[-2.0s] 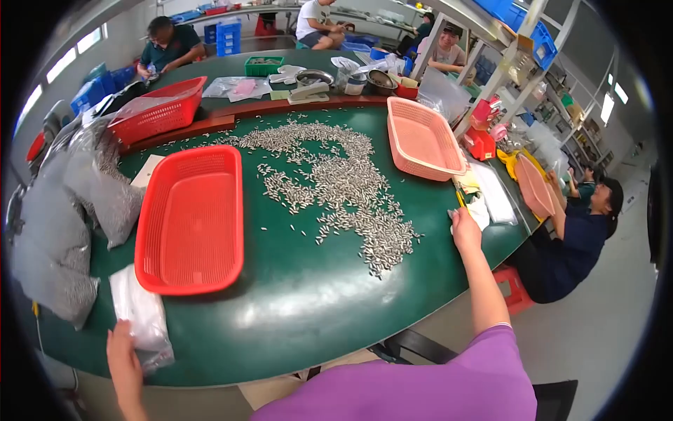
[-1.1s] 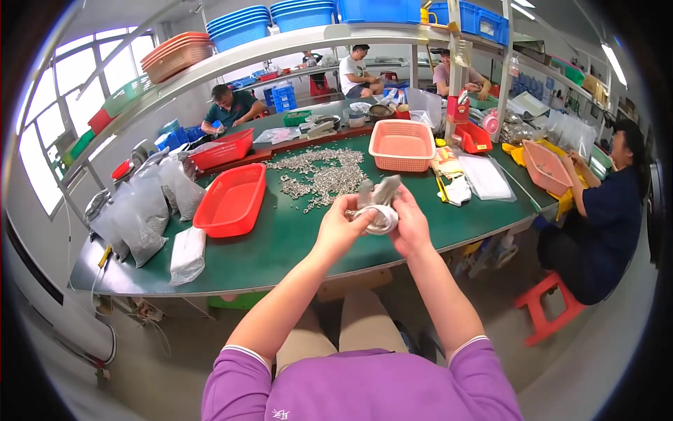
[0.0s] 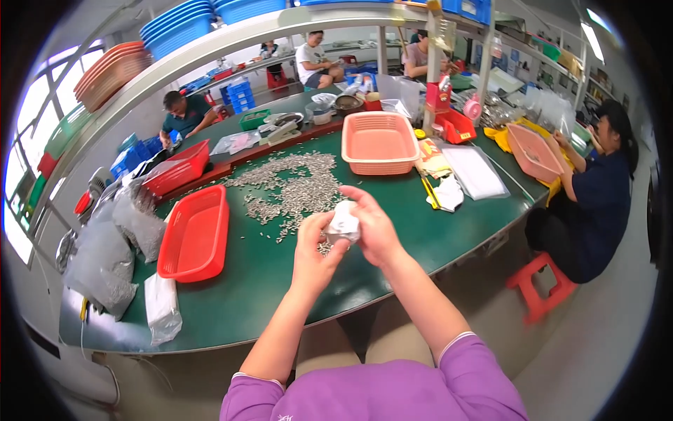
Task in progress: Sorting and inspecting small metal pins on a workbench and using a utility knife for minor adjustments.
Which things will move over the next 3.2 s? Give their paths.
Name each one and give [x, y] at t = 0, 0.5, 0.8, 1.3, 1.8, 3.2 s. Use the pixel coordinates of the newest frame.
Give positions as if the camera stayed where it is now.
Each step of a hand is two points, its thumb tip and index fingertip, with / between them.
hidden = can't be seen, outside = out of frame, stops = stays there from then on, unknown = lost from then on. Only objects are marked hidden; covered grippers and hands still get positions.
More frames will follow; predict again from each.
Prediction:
white work glove: [343, 223] [350, 240] [315, 203] [307, 198] hidden [419, 186]
left hand: [343, 239]/[331, 217] [350, 239]/[353, 223] [295, 191]/[314, 200] [305, 188]/[318, 201] [341, 247]/[352, 232] [272, 245]/[265, 229]
right hand: [351, 204]/[342, 189] [352, 195]/[331, 177] [330, 275]/[324, 223] [338, 287]/[327, 237] [328, 281]/[311, 235] [359, 196]/[353, 184]

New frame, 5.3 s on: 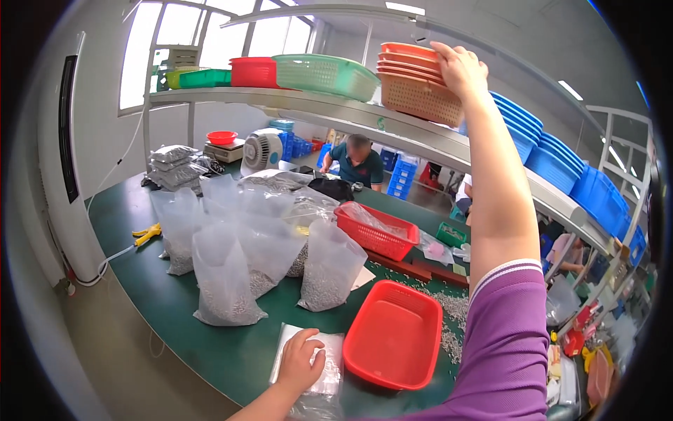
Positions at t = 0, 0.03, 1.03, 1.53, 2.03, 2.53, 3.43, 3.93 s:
pink perforated plastic baskets: [419, 57] [415, 61] [431, 71] stops
left hand: [323, 354]/[320, 348] [322, 354]/[319, 348] [303, 350]/[303, 346] [298, 349]/[300, 346] [295, 352]/[297, 350] [305, 349]/[305, 345] [258, 355]/[240, 332] [264, 360]/[241, 337]
right hand: [437, 56]/[434, 45] [432, 57]/[433, 43] [518, 134]/[510, 134] [548, 154]/[542, 152] [576, 172]/[565, 169] [561, 175]/[557, 171] [338, 109]/[319, 82] [341, 97]/[332, 82]

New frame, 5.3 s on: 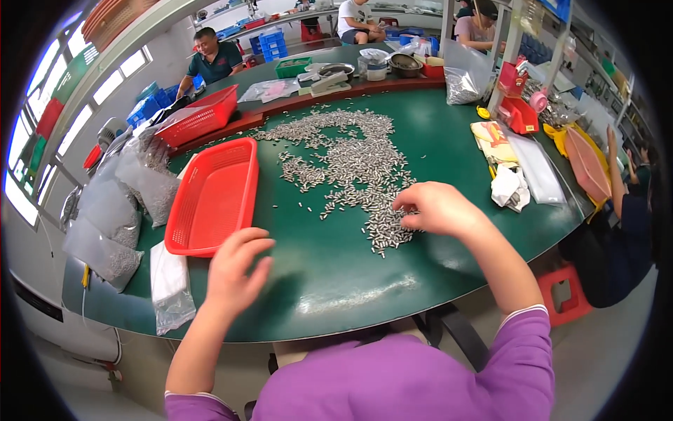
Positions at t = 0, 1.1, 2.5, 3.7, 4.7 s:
left hand: [267, 260]/[268, 243] [362, 241]/[370, 232] [361, 229]/[364, 232] [359, 233]/[362, 237] [356, 230]/[363, 234]
right hand: [406, 224]/[400, 209] [372, 230]/[366, 220] [369, 229]/[368, 221] [369, 235]/[367, 226] [367, 230]/[358, 221]

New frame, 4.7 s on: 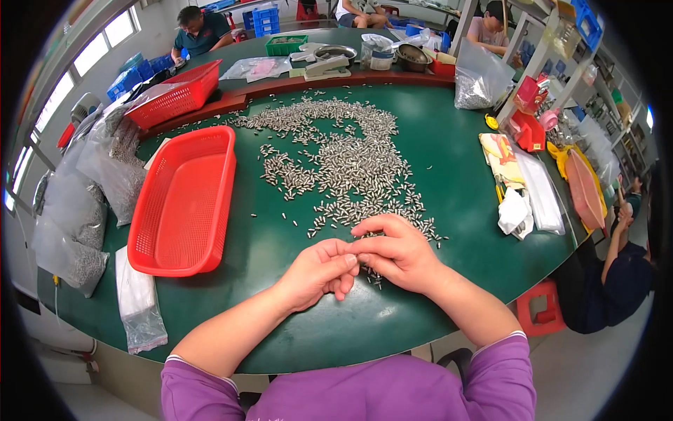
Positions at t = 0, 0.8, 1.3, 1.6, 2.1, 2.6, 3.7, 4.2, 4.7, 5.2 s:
small bunch of metal pins: [353, 255] [341, 249] [343, 250] [356, 254] [352, 248] [347, 252] [356, 256] [352, 251] [339, 253] [342, 255]
left hand: [350, 255]/[357, 258] [343, 249]/[345, 244] [344, 248]/[352, 242] [354, 254]/[360, 251] [344, 246]/[353, 251] [346, 250]/[356, 254] [350, 254]/[351, 253] [347, 250]/[354, 254] [339, 244]/[351, 252] [340, 244]/[350, 248]
right hand: [364, 256]/[354, 247] [395, 237]/[393, 229] [378, 241]/[380, 235] [361, 256]/[361, 248] [364, 253]/[361, 244] [388, 229]/[385, 217] [360, 262]/[360, 251] [368, 245]/[362, 231] [391, 238]/[391, 232] [379, 244]/[380, 240]

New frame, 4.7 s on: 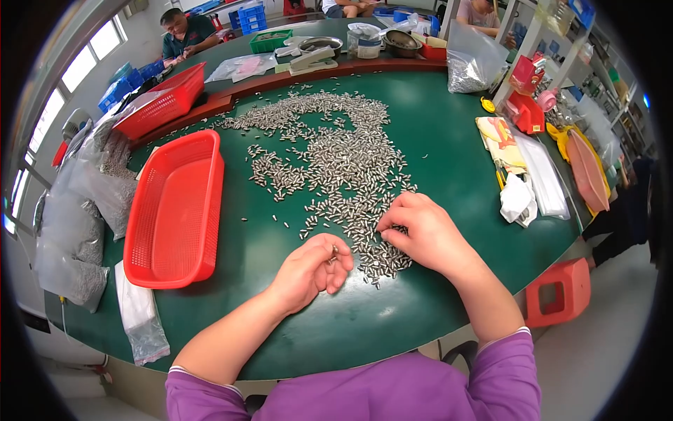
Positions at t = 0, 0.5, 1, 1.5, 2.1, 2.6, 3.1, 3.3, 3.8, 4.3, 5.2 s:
small bunch of metal pins: [333, 253] [336, 254] [341, 253] [350, 256] [344, 257] [339, 253] [333, 254] [338, 255] [346, 255] [338, 255] [333, 251]
left hand: [332, 243]/[346, 250] [334, 243]/[345, 246] [339, 251]/[345, 250] [345, 251]/[347, 257] [345, 257]/[348, 257] [338, 248]/[348, 254] [330, 240]/[348, 247] [337, 246]/[348, 249] [344, 253]/[352, 253] [336, 243]/[348, 249] [318, 231]/[353, 225]
right hand: [388, 233]/[387, 227] [375, 239]/[377, 235] [367, 239]/[368, 232] [358, 257]/[357, 248] [356, 258]/[345, 250] [400, 203]/[398, 194] [379, 227]/[380, 220] [371, 231]/[374, 225] [355, 257]/[345, 248] [384, 214]/[376, 202] [363, 250]/[360, 241]

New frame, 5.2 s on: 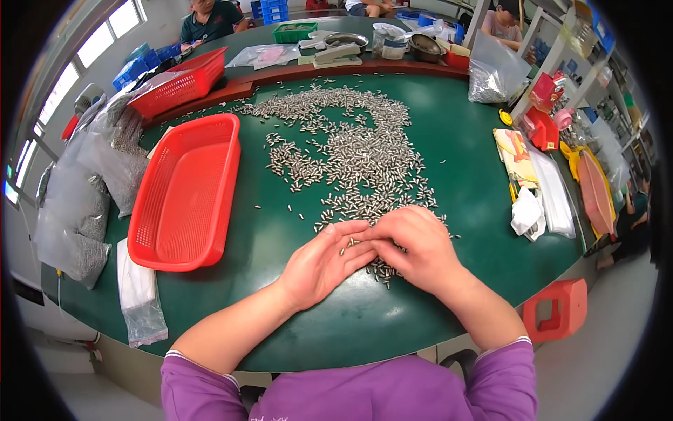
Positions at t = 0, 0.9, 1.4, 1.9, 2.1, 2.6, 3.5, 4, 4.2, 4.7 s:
small bunch of metal pins: [348, 245] [368, 249] [359, 247] [347, 250] [350, 251] [369, 249] [357, 249] [364, 252] [365, 256] [359, 249]
left hand: [335, 223]/[369, 221] [362, 246]/[369, 251] [357, 241]/[368, 248] [345, 233]/[361, 242] [347, 234]/[362, 242] [360, 248]/[366, 252] [353, 240]/[368, 249] [360, 250]/[366, 248] [363, 254]/[361, 247] [356, 246]/[359, 242]
right hand: [378, 246]/[376, 237] [377, 250]/[372, 226] [406, 209]/[401, 188] [401, 228]/[404, 225] [396, 233]/[399, 231] [375, 248]/[373, 241] [395, 218]/[389, 208] [396, 218]/[390, 209] [396, 218]/[391, 209] [393, 229]/[396, 225]

